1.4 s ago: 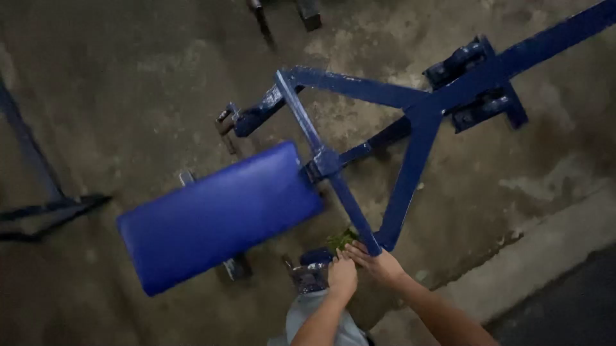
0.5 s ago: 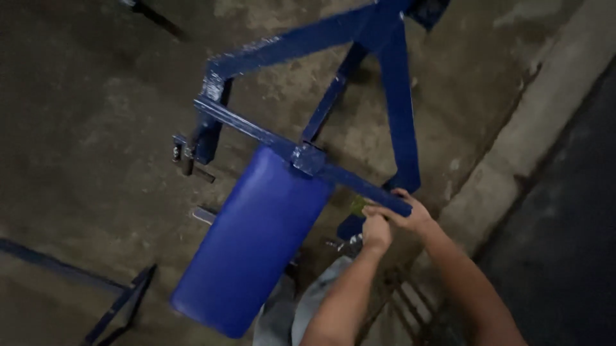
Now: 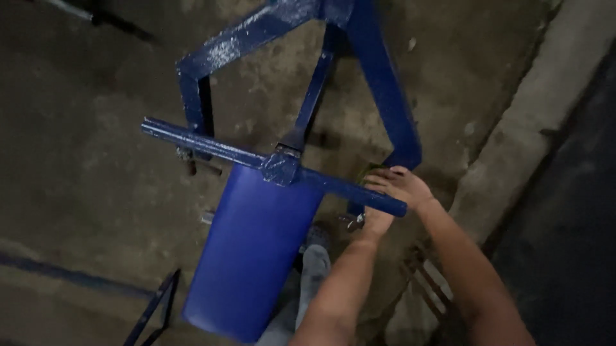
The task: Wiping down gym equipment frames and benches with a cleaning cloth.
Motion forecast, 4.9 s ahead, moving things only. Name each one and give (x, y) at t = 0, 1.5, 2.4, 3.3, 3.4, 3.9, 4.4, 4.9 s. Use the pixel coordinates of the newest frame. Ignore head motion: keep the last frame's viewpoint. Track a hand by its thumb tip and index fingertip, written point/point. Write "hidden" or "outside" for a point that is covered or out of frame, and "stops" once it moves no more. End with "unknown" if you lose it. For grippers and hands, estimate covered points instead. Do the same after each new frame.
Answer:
green cleaning cloth: (372, 174) hidden hidden (374, 278) (374, 284) stops
left hand: (393, 193)/(391, 183) (391, 211)/(384, 195) (360, 246)/(359, 216) (362, 276)/(372, 236) (363, 278)/(373, 238) (360, 267)/(375, 228) (364, 277)/(381, 239) (356, 278)/(378, 233)
right hand: (384, 196)/(371, 188) (379, 200)/(369, 186) (385, 246)/(358, 221) (384, 289)/(382, 237) (388, 292)/(383, 239) (378, 288)/(386, 231) (404, 307)/(389, 241) (404, 309)/(386, 237)

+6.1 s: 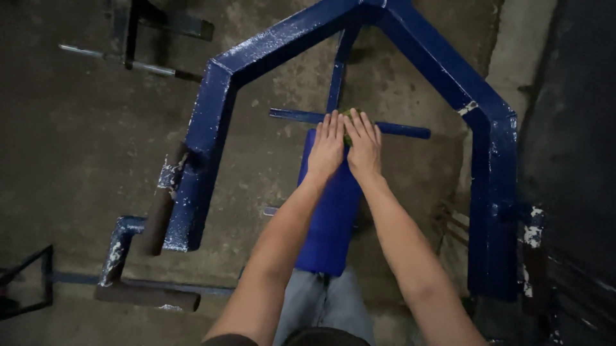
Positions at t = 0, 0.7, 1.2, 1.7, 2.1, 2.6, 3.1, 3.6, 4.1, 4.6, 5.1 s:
green cleaning cloth: (346, 129) (375, 124) (395, 120) (395, 119) (412, 125) (417, 129) (338, 113) (321, 111) (322, 119) (325, 145) (322, 138)
left hand: (340, 139)/(340, 114) (359, 155)/(360, 130) (377, 147)/(381, 121) (383, 144)/(393, 122) (394, 149)/(403, 122) (402, 152)/(410, 127) (321, 138)/(323, 117) (312, 139)/(313, 117) (315, 152)/(318, 133) (319, 170)/(315, 152) (319, 156)/(321, 135)
right hand: (357, 141)/(347, 116) (369, 152)/(365, 131) (379, 140)/(383, 121) (389, 133)/(391, 126) (396, 136)/(404, 124) (398, 143)/(413, 129) (330, 139)/(328, 115) (319, 134)/(316, 117) (331, 153)/(320, 132) (322, 167)/(322, 147) (324, 162)/(326, 138)

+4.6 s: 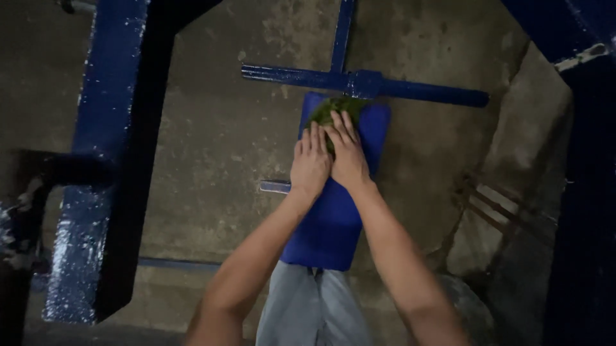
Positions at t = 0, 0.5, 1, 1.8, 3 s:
green cleaning cloth: (333, 117) (330, 107) (329, 102) (350, 125) (370, 126)
left hand: (325, 152)/(320, 127) (325, 132)/(328, 103) (312, 136)/(322, 106) (342, 156)/(347, 128) (356, 159)/(358, 135)
right hand: (330, 150)/(330, 122) (331, 141)/(334, 108) (326, 138)/(323, 104) (347, 155)/(351, 128) (364, 163)/(367, 133)

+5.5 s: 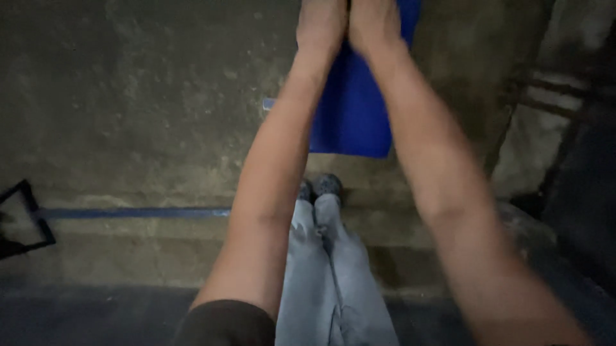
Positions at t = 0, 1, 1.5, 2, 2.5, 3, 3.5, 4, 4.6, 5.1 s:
green cleaning cloth: hidden (365, 30) outside (401, 4) (347, 51) (340, 68) (345, 77) (391, 108) (378, 67) (341, 75)
left hand: (341, 2)/outside (349, 70)/(349, 34) (384, 13)/outside (376, 48)/(383, 7) (339, 89)/(328, 58) (333, 98)/(330, 63) (339, 111)/(331, 80) (365, 128)/(375, 99) (356, 94)/(358, 65) (328, 110)/(320, 80)
right hand: (356, 4)/outside (357, 73)/(362, 31) (378, 34)/outside (376, 58)/(395, 5) (346, 106)/(342, 50) (342, 108)/(341, 65) (351, 119)/(347, 83) (371, 130)/(391, 100) (361, 105)/(373, 66) (340, 112)/(335, 78)

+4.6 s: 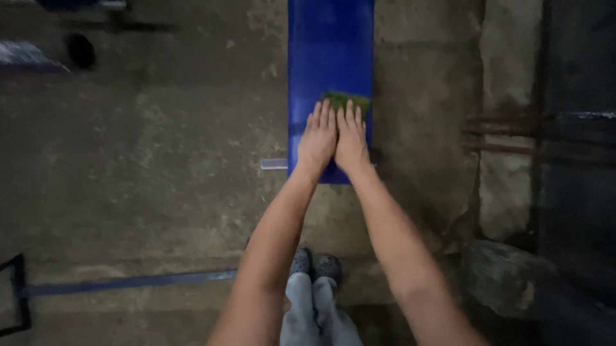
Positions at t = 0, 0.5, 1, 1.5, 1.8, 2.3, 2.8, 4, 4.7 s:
green cleaning cloth: (345, 106) (317, 111) (352, 125) (334, 149) (326, 128) (293, 164) (172, 179) hidden hidden
left hand: (331, 128)/(330, 106) (310, 140)/(302, 117) (340, 152)/(340, 128) (321, 175)/(320, 151) (315, 153)/(311, 130) (284, 185)/(284, 155) (165, 183)/(144, 136) outside outside
right hand: (336, 135)/(340, 105) (319, 138)/(313, 113) (350, 151)/(354, 125) (334, 175)/(334, 149) (326, 151)/(323, 128) (308, 189)/(298, 157) (179, 195)/(160, 137) outside outside

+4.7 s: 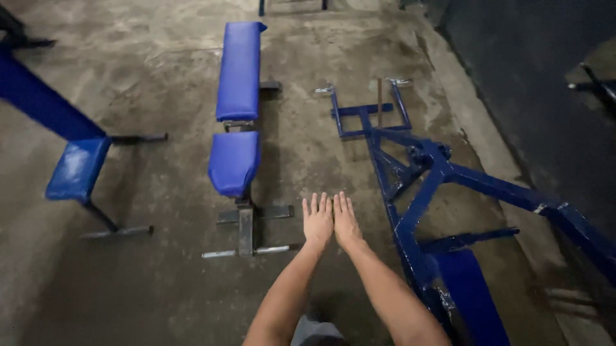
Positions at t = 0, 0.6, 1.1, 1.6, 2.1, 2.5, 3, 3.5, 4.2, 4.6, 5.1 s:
left hand: (330, 212)/(328, 195) (328, 141)/(328, 131) (319, 90)/(319, 82) (316, 46)/(315, 37) (290, 9)/(290, 2) outside outside outside outside outside outside
right hand: (337, 219)/(337, 194) (338, 141)/(337, 124) (327, 92)/(326, 76) (323, 49)/(321, 35) (296, 8)/outside outside outside outside outside outside outside

